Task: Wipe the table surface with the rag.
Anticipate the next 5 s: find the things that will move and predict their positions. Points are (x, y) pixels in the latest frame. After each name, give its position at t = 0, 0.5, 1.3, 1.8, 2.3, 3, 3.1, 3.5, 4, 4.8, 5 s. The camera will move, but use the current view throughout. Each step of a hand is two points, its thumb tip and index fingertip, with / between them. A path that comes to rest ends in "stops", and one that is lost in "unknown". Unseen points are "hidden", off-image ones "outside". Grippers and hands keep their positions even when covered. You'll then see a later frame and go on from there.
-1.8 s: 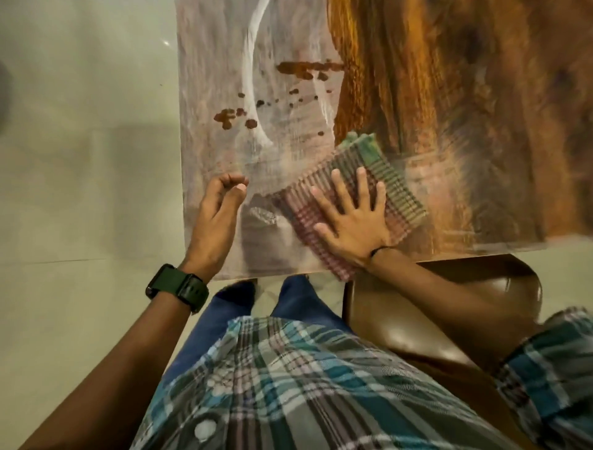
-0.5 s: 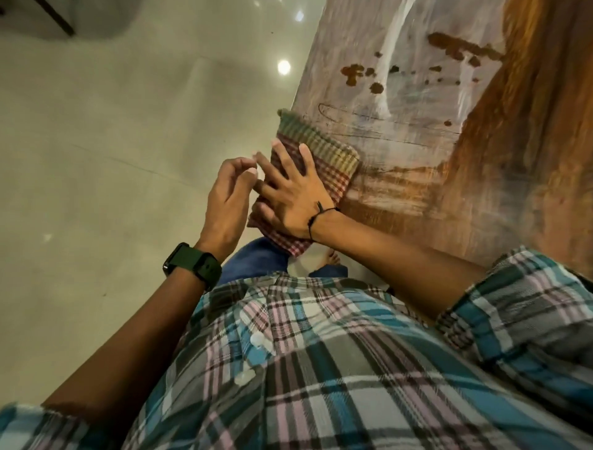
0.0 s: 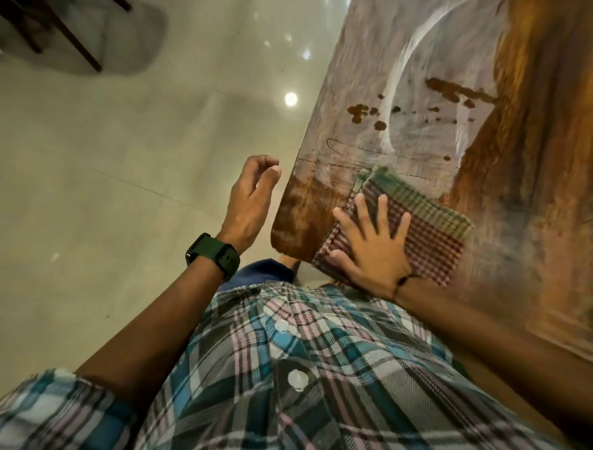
red and green checkered rag: (394, 232) (348, 151) (345, 186) (393, 122) (402, 196) (451, 196) (480, 166) (444, 215) (472, 160) (452, 137) (460, 130)
left hand: (275, 171)/(281, 166) (264, 187)/(271, 179) (277, 161)/(284, 156) (311, 142)/(316, 137) (343, 147)/(346, 124) (343, 177)/(358, 126) (343, 178)/(359, 126) (340, 178)/(356, 128) (340, 180)/(358, 128) (368, 189)/(377, 132) (357, 178)/(359, 123)
right hand: (332, 247)/(338, 203) (274, 165)/(293, 125) (279, 204)/(298, 162) (338, 121)/(361, 89) (342, 199)/(362, 167) (391, 192)/(412, 160) (424, 157)/(450, 130) (380, 221)/(397, 189) (405, 160)/(430, 127) (456, 126)/(469, 97) (444, 106)/(466, 87)

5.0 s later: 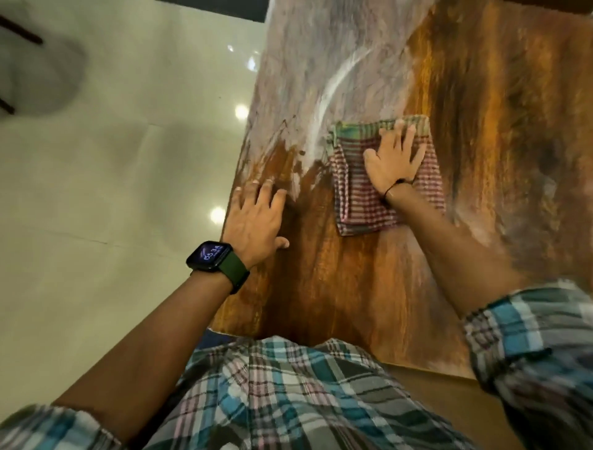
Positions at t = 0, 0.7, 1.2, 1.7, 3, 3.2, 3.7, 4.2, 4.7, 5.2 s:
red and green checkered rag: (385, 174) (364, 139) (300, 133) (299, 160) (304, 111) (309, 79) (306, 108) (293, 99) (312, 113) (339, 147)
left hand: (290, 239)/(283, 184) (259, 216)/(245, 174) (256, 213)/(243, 178) (251, 199)/(242, 178) (283, 153)/(266, 124) (292, 157)/(273, 121) (285, 160)/(273, 116) (286, 164)/(272, 123) (286, 164)/(272, 120) (289, 148)/(276, 116)
right hand: (366, 153)/(384, 132) (327, 129)/(341, 95) (266, 140)/(257, 106) (269, 173)/(246, 145) (273, 114)/(271, 80) (278, 74)/(281, 43) (275, 113)/(272, 86) (261, 102)/(253, 78) (276, 117)/(273, 87) (300, 149)/(301, 115)

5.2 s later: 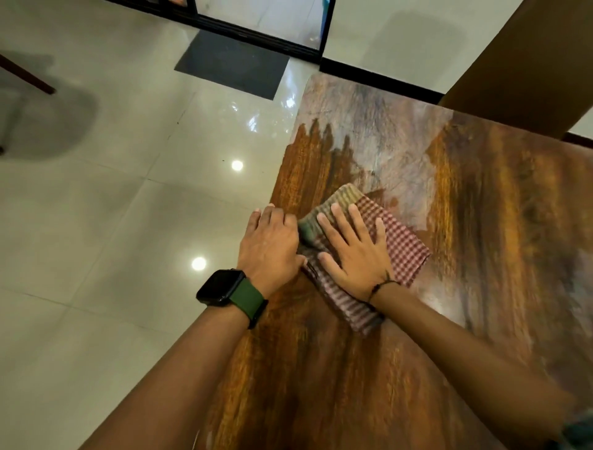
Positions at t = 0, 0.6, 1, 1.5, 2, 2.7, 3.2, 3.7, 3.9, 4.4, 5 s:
red and green checkered rag: (361, 252) (406, 225) (423, 188) (403, 161) (375, 147) (342, 115) (325, 121) (332, 134) (334, 102) (336, 90) (429, 116)
left hand: (308, 250)/(295, 214) (334, 178)/(328, 166) (341, 175)/(323, 169) (344, 177)/(325, 166) (340, 170)/(318, 151) (338, 168)/(314, 141) (338, 164)/(313, 136) (313, 106)/(287, 99) (322, 111)/(294, 96) (337, 119)/(312, 96) (347, 127)/(325, 101)
right hand: (318, 250)/(321, 213) (376, 217)/(380, 184) (389, 167)/(403, 144) (374, 150)/(379, 125) (342, 142)/(343, 115) (311, 110)/(307, 86) (294, 125)/(283, 108) (295, 149)/(286, 113) (298, 95)/(296, 86) (317, 58)/(325, 78) (406, 85)/(414, 103)

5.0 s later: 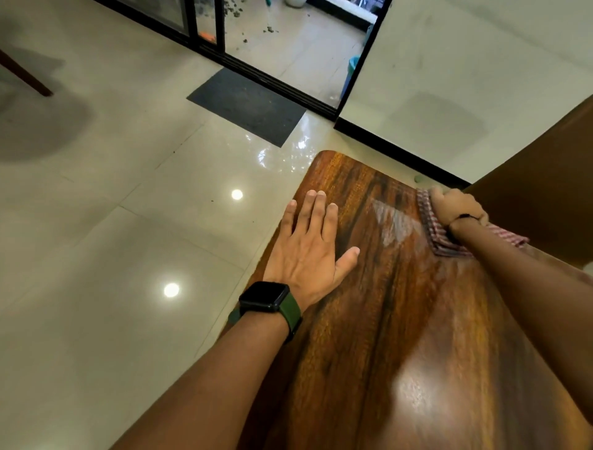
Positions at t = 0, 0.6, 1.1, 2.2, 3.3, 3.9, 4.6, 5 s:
red and green checkered rag: (459, 227) (419, 212) (452, 237) (422, 245) (454, 318) (454, 291) (442, 434) outside
left hand: (356, 242)/(331, 195) (388, 202)/(365, 170) (392, 205)/(375, 174) (392, 210)/(380, 180) (392, 209)/(381, 181) (391, 211)/(377, 188) (420, 381)/(393, 339) outside
right hand: (435, 185)/(440, 206) (400, 170)/(401, 190) (424, 201)/(433, 190) (382, 225)/(382, 194) (413, 299)/(420, 258) (414, 263)/(428, 232) (376, 382)/(411, 336) outside

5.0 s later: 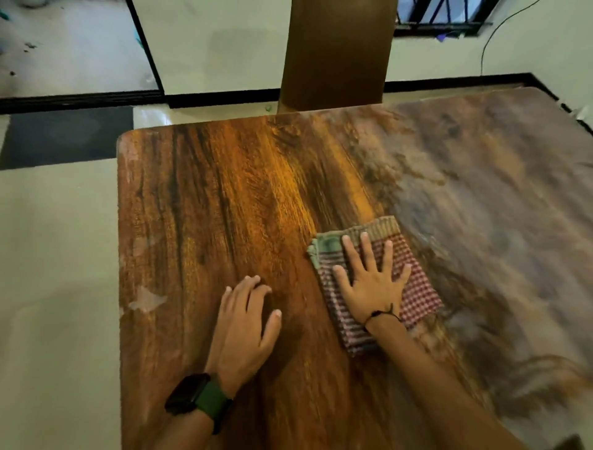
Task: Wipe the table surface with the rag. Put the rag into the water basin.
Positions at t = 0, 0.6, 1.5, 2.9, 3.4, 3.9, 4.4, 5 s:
red and green checkered rag: (373, 280) (357, 356) outside hidden hidden outside outside outside
left hand: (277, 305)/(272, 285) (221, 408)/(215, 382) outside unknown
right hand: (337, 261)/(348, 234) (319, 356)/(329, 314) (378, 425)/(399, 386) unknown

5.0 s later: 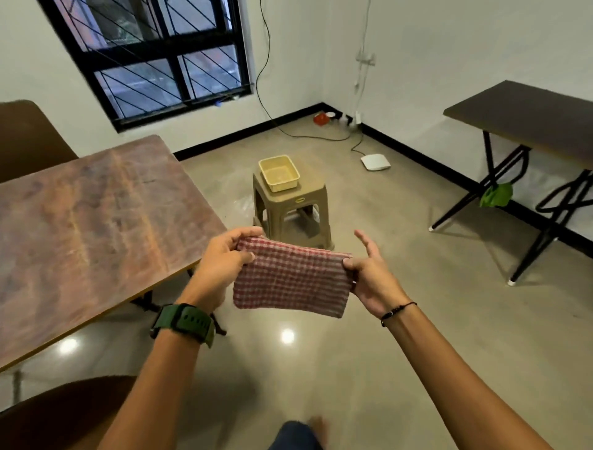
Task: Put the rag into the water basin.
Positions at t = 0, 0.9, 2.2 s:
red and green checkered rag: (293, 276) (287, 151) (278, 163)
left hand: (251, 251)/(265, 232) (283, 137)/(289, 133) (276, 170)/(274, 174)
right hand: (344, 267)/(346, 236) (292, 158)/(283, 147) (283, 170)/(285, 173)

